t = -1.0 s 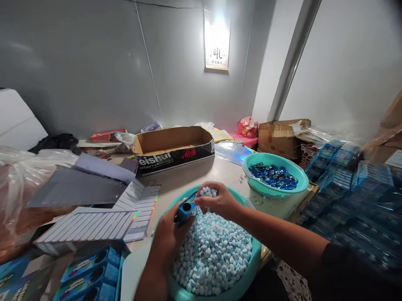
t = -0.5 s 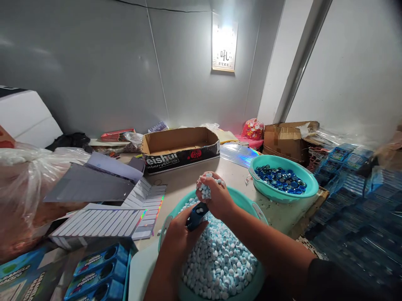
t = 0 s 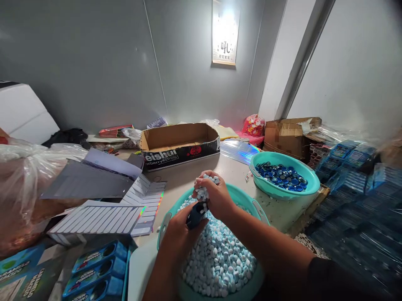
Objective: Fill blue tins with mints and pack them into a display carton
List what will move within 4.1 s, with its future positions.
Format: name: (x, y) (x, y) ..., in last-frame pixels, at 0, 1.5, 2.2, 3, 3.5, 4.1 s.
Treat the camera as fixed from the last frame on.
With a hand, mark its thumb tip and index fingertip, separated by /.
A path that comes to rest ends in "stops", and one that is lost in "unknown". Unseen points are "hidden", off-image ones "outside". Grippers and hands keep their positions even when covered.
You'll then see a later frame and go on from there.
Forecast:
handful of blue and white mints: (203, 191) (202, 199) (207, 186) hidden hidden hidden
left hand: (204, 218)/(202, 202) (204, 219)/(204, 204) (205, 217)/(202, 204) (202, 214)/(194, 200) (199, 212)/(181, 192) (196, 213)/(188, 199)
right hand: (197, 179)/(202, 179) (197, 180)/(200, 188) (210, 175)/(214, 188) (212, 170)/(216, 181) (207, 173)/(211, 185) (204, 186)/(209, 196)

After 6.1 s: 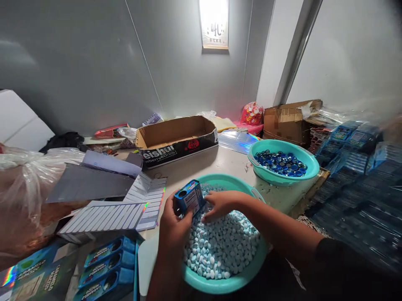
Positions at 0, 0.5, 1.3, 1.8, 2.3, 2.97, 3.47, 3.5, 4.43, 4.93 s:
blue mint tin: (189, 199) (192, 199) (195, 204) (195, 205) (195, 205) (196, 207) (198, 207) (198, 207) (194, 206) (197, 202)
handful of blue and white mints: hidden hidden (194, 177) (192, 180) (195, 185) (198, 188) hidden hidden hidden hidden
left hand: (194, 203)/(181, 191) (197, 204)/(186, 192) (202, 209)/(192, 192) (203, 209)/(193, 192) (202, 210)/(195, 194) (203, 210)/(196, 195) (204, 209)/(197, 194) (203, 209)/(197, 194) (203, 208)/(194, 195) (203, 208)/(193, 195)
right hand: (203, 223)/(206, 210) (205, 217)/(215, 213) (188, 169)/(190, 176) (186, 174)/(189, 180) (190, 178)/(194, 180) (194, 172)/(197, 181) (195, 168)/(201, 186) (197, 167)/(201, 186) (195, 192)/(194, 198) (205, 189)/(201, 198)

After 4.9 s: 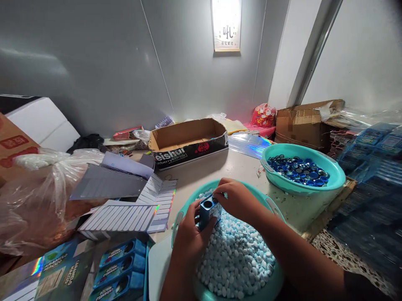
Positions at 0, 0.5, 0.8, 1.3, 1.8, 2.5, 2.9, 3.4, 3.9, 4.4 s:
blue mint tin: (209, 210) (206, 207) (208, 208) (208, 209) (208, 213) (208, 214) (208, 215) (207, 218) (210, 214) (210, 214)
handful of blue and white mints: hidden hidden hidden (212, 180) (208, 193) (207, 195) (205, 193) (203, 196) hidden hidden
right hand: (217, 196)/(213, 205) (225, 224)/(230, 220) (229, 226)/(233, 228) (213, 173)/(211, 184) (205, 182)/(201, 186) (206, 185)/(201, 189) (205, 185)/(200, 190) (202, 189)/(198, 195) (203, 191)/(200, 196) (205, 196)/(199, 199)

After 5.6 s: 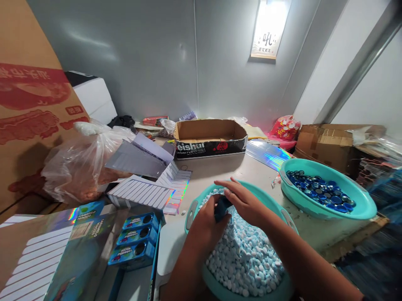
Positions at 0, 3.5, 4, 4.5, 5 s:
blue mint tin: (222, 207) (179, 207) (172, 238) stops
left hand: (227, 214)/(223, 199) (185, 217)/(173, 214) (171, 238)/(159, 233) (171, 207)/(177, 204) (185, 211)/(184, 211)
right hand: (224, 191)/(213, 185) (223, 186)/(224, 193) (226, 225)/(216, 214) (231, 210)/(224, 213) (229, 213)/(224, 208)

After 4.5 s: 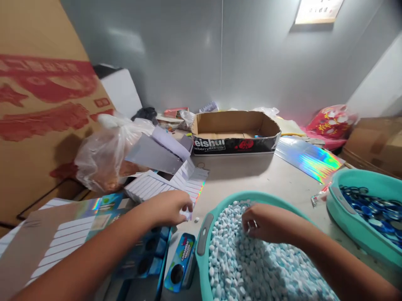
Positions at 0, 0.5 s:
left hand: (183, 217)/(191, 213) (200, 220)/(198, 219)
right hand: (256, 237)/(247, 238) (254, 240)/(247, 230)

